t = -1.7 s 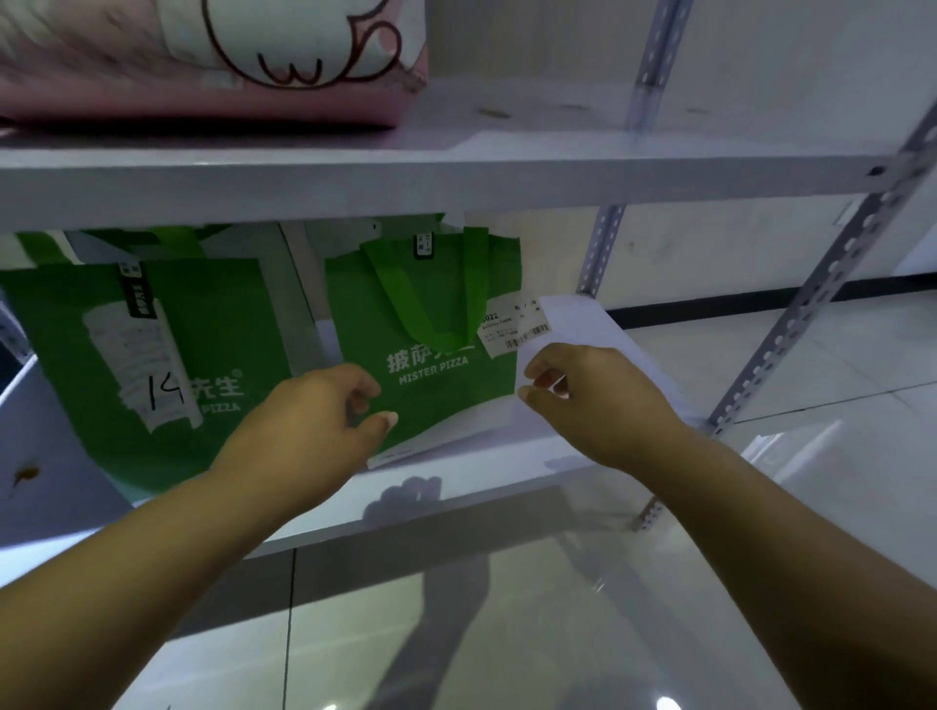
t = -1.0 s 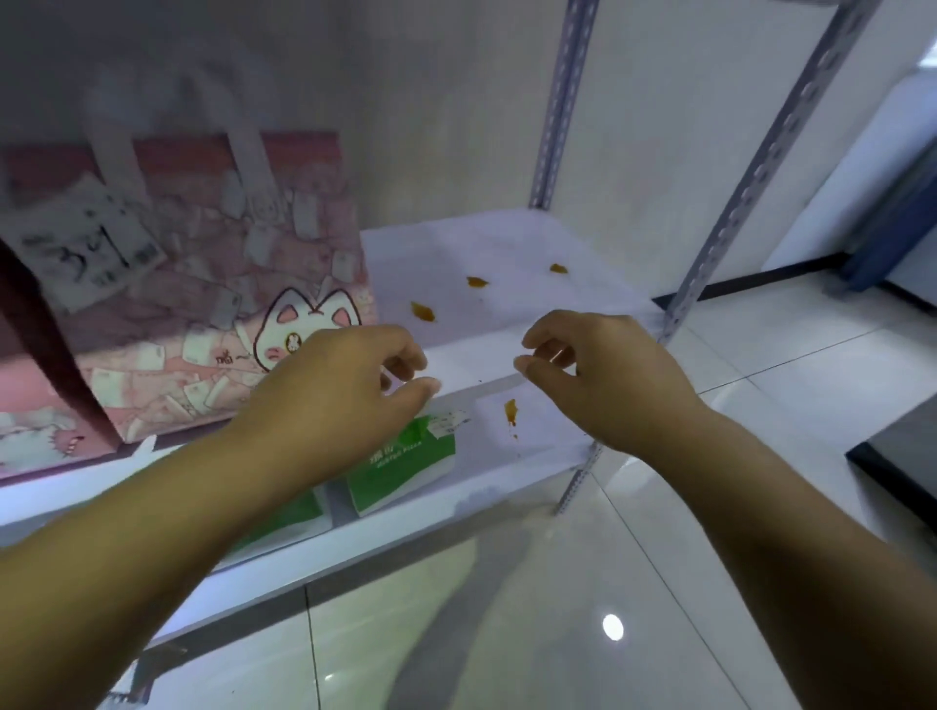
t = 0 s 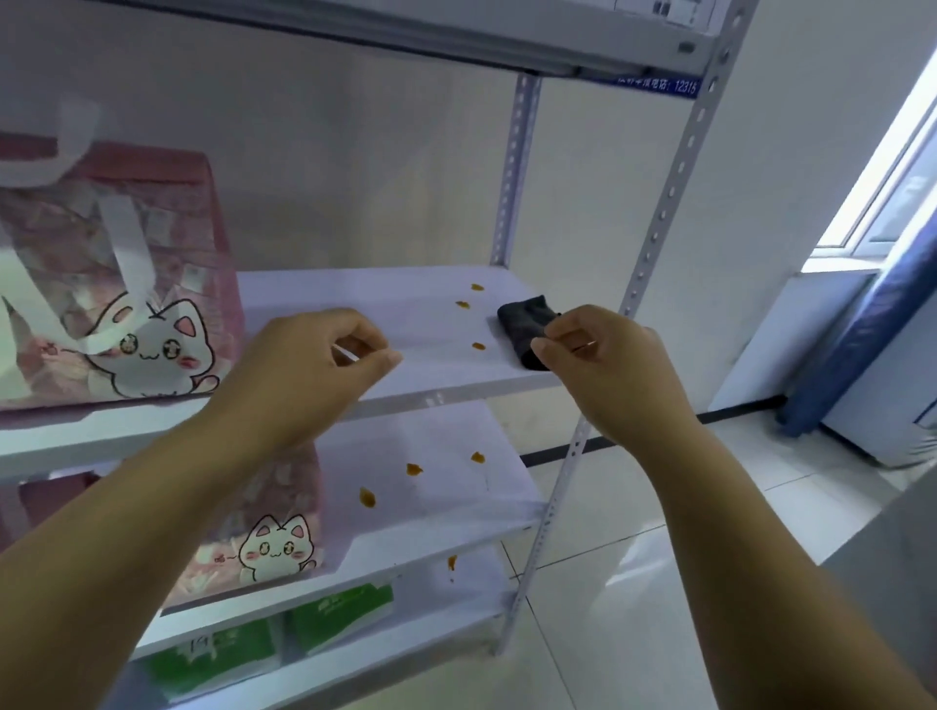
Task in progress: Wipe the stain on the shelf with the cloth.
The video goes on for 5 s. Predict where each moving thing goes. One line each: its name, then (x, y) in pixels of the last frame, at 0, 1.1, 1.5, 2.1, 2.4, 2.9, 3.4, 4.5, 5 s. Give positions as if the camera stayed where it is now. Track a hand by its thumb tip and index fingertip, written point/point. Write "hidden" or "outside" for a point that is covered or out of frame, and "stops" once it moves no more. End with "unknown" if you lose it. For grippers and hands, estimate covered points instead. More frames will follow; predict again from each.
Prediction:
dark gray cleaning cloth: (534, 331) (533, 339) (540, 324) (639, 167) (699, 53) outside (565, 14) outside (685, 39)
left hand: (399, 350)/(389, 356) (422, 346)/(406, 347) (440, 336)/(427, 326) (548, 185)/(530, 171) (578, 71)/(552, 64) outside outside outside outside
right hand: (540, 335)/(543, 333) (519, 332)/(527, 317) (541, 313)/(535, 296) (638, 171)/(642, 122) (701, 49)/outside outside outside outside outside

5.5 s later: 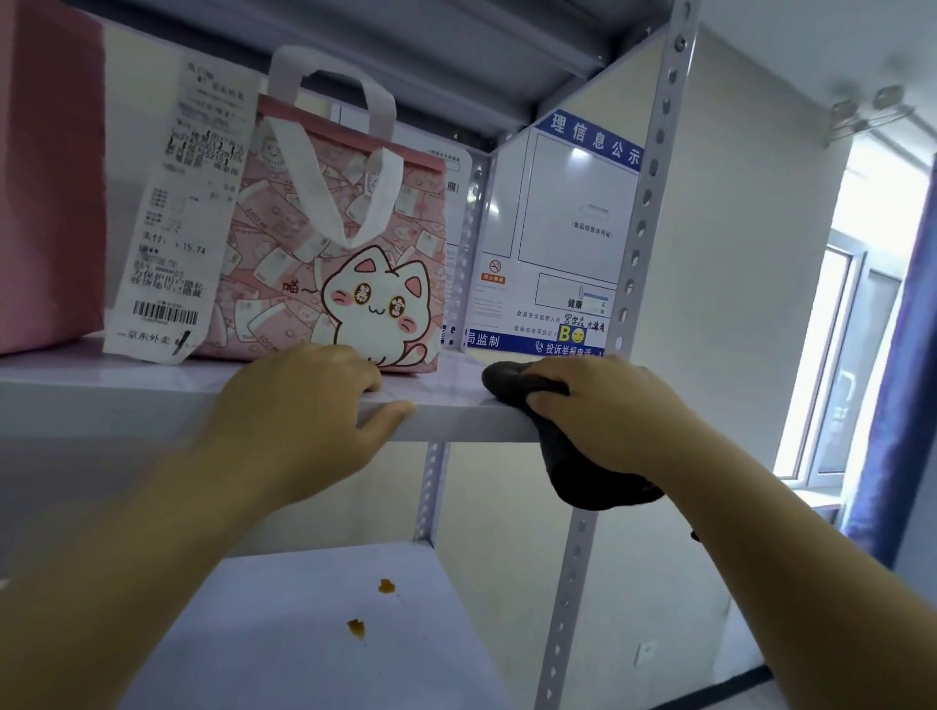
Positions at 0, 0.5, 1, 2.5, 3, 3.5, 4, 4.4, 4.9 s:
dark gray cleaning cloth: (571, 433) (550, 426) (550, 464) outside outside (402, 643) (376, 659) (363, 684) (406, 595)
left hand: (413, 395)/(388, 385) (412, 393)/(390, 380) (394, 400)/(381, 382) outside outside (253, 697)/(244, 665) (249, 703)/(236, 679) (256, 686)/(243, 665) (252, 678)/(239, 664)
right hand: (532, 386)/(517, 384) (513, 378)/(500, 376) (535, 429)/(524, 391) outside/(322, 708) outside (385, 631)/(387, 608) (367, 643)/(357, 619) (348, 671)/(334, 641) (393, 589)/(406, 572)

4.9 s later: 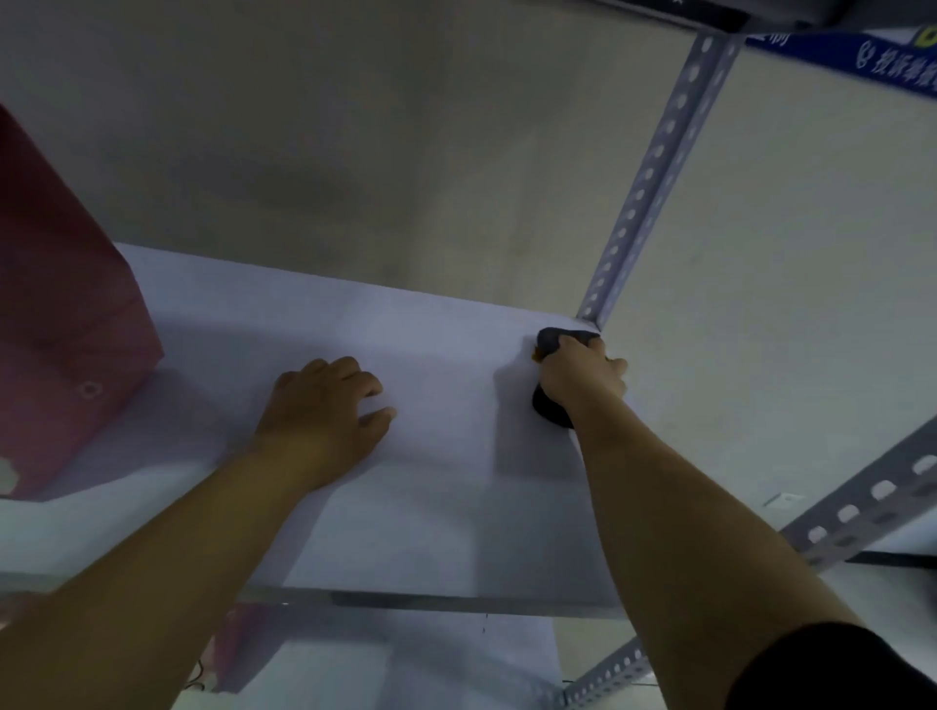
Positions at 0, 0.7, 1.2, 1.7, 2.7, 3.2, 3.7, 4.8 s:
dark gray cleaning cloth: (564, 372) (481, 380) (493, 414) (554, 496) outside outside (387, 664) (499, 627)
left hand: (390, 401)/(378, 384) (385, 400)/(378, 383) (384, 404)/(376, 385) (337, 495)/(332, 474) outside outside/(312, 707) (295, 704)/(304, 673) (337, 678)/(297, 674)
right hand: (550, 361)/(566, 348) (469, 364)/(463, 342) (471, 401)/(470, 369) (531, 474)/(532, 436) outside (496, 696)/(509, 666) (368, 653)/(380, 613) (489, 610)/(499, 585)

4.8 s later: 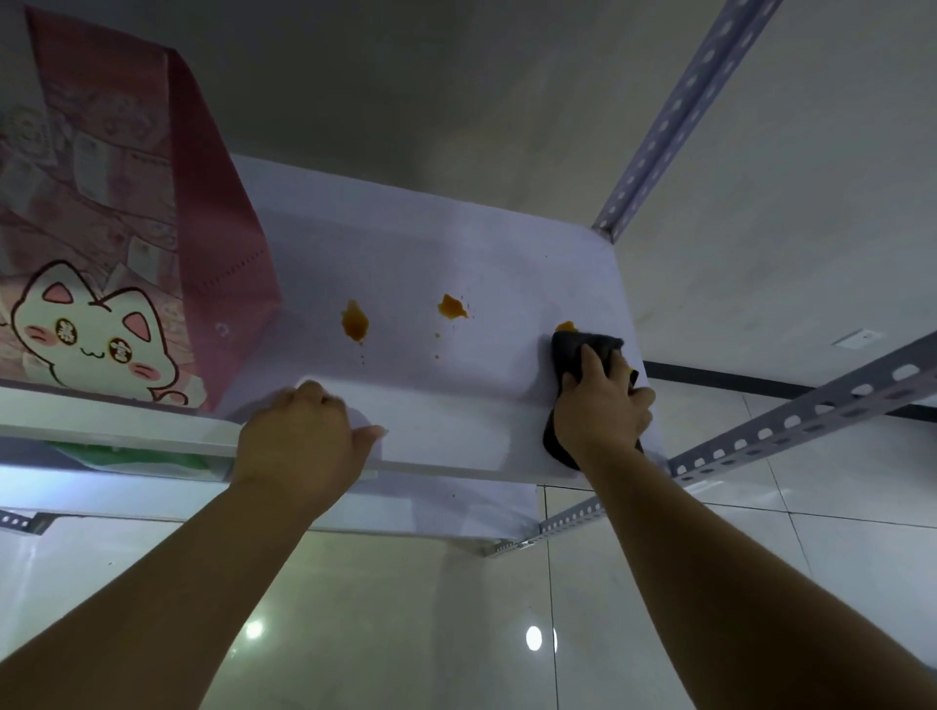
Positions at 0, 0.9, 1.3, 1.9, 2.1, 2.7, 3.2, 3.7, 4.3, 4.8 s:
dark gray cleaning cloth: (586, 392) (515, 382) (498, 308) (468, 381) (471, 331) (422, 328) (400, 392) (404, 390) (469, 410) (488, 503)
left hand: (380, 418)/(324, 415) (385, 420)/(327, 406) (375, 420)/(331, 400) (363, 422)/(332, 390) (362, 425)/(332, 394) (342, 435)/(311, 398) (342, 436)/(309, 393) (340, 437)/(311, 396) (332, 441)/(307, 406) (330, 488)/(317, 450)
right hand: (576, 370)/(586, 347) (495, 372)/(490, 339) (487, 291)/(492, 265) (451, 371)/(439, 340) (450, 319)/(448, 290) (397, 312)/(404, 278) (383, 396)/(357, 368) (387, 392)/(361, 357) (450, 401)/(437, 365) (473, 482)/(466, 437)

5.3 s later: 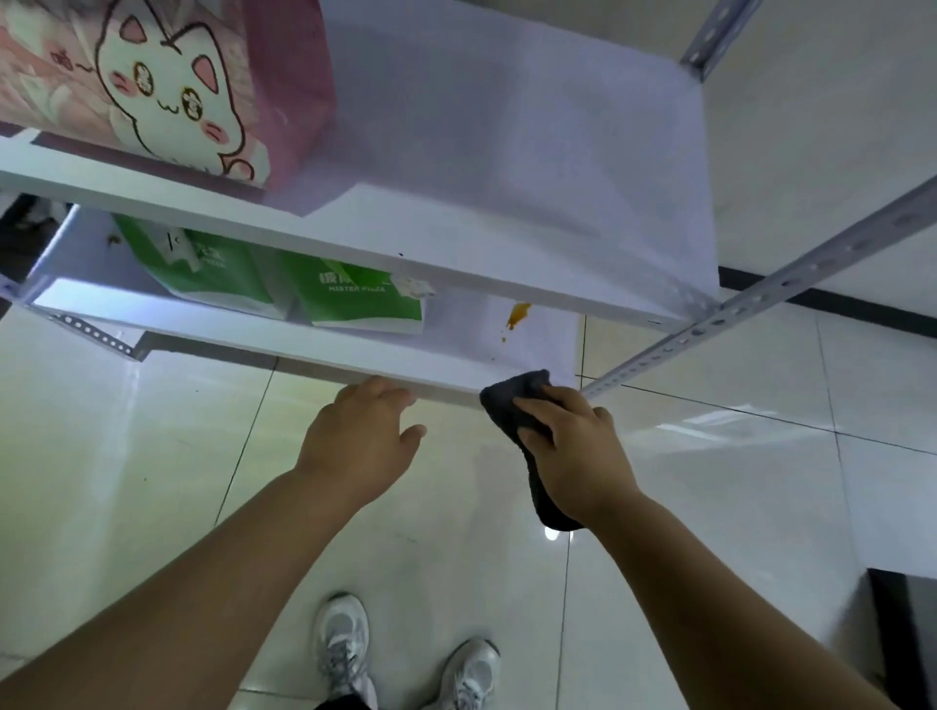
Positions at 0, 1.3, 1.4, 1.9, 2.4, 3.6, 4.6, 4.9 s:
dark gray cleaning cloth: (537, 441) (474, 387) (489, 376) (525, 356) (508, 325) (489, 368) (371, 445) (191, 466)
left hand: (424, 418)/(414, 388) (427, 380)/(424, 371) (428, 376)/(426, 369) (440, 364)/(435, 361) (442, 363)/(436, 364) (432, 375)/(435, 366) (207, 482)/(203, 463) outside
right hand: (530, 419)/(515, 392) (465, 381)/(462, 362) (484, 368)/(480, 349) (520, 345)/(524, 329) (500, 318)/(499, 299) (482, 362)/(476, 343) (356, 426)/(337, 390) (163, 451)/(143, 411)

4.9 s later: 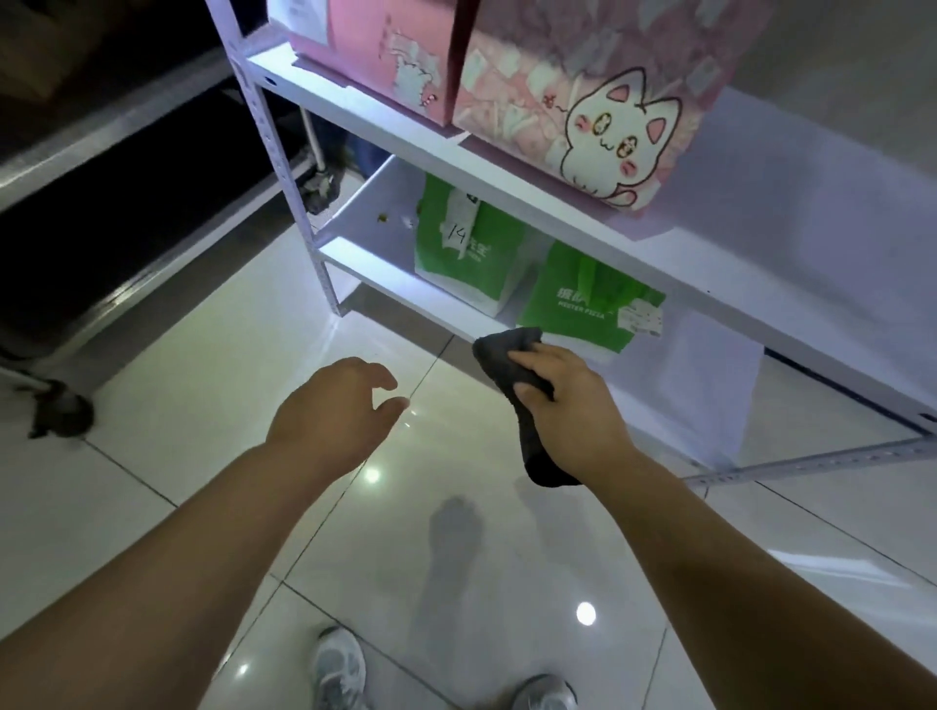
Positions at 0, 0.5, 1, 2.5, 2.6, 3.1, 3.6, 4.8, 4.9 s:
dark gray cleaning cloth: (531, 400) (386, 346) (359, 275) (367, 243) (386, 234) (413, 224) (407, 205) (362, 215) (355, 229)
left hand: (405, 393)/(394, 380) (248, 337)/(247, 329) (263, 256)/(257, 245) (308, 223)/(278, 187) (308, 223)/(277, 187) (310, 225)/(281, 185) (309, 224)/(280, 184) (307, 223)/(268, 187) (307, 224)/(270, 185)
right hand: (520, 382)/(507, 348) (377, 331)/(372, 304) (352, 264)/(346, 249) (362, 236)/(357, 220) (382, 223)/(383, 208) (406, 221)/(421, 208) (401, 195)/(408, 185) (357, 208)/(352, 198) (348, 220)/(341, 212)

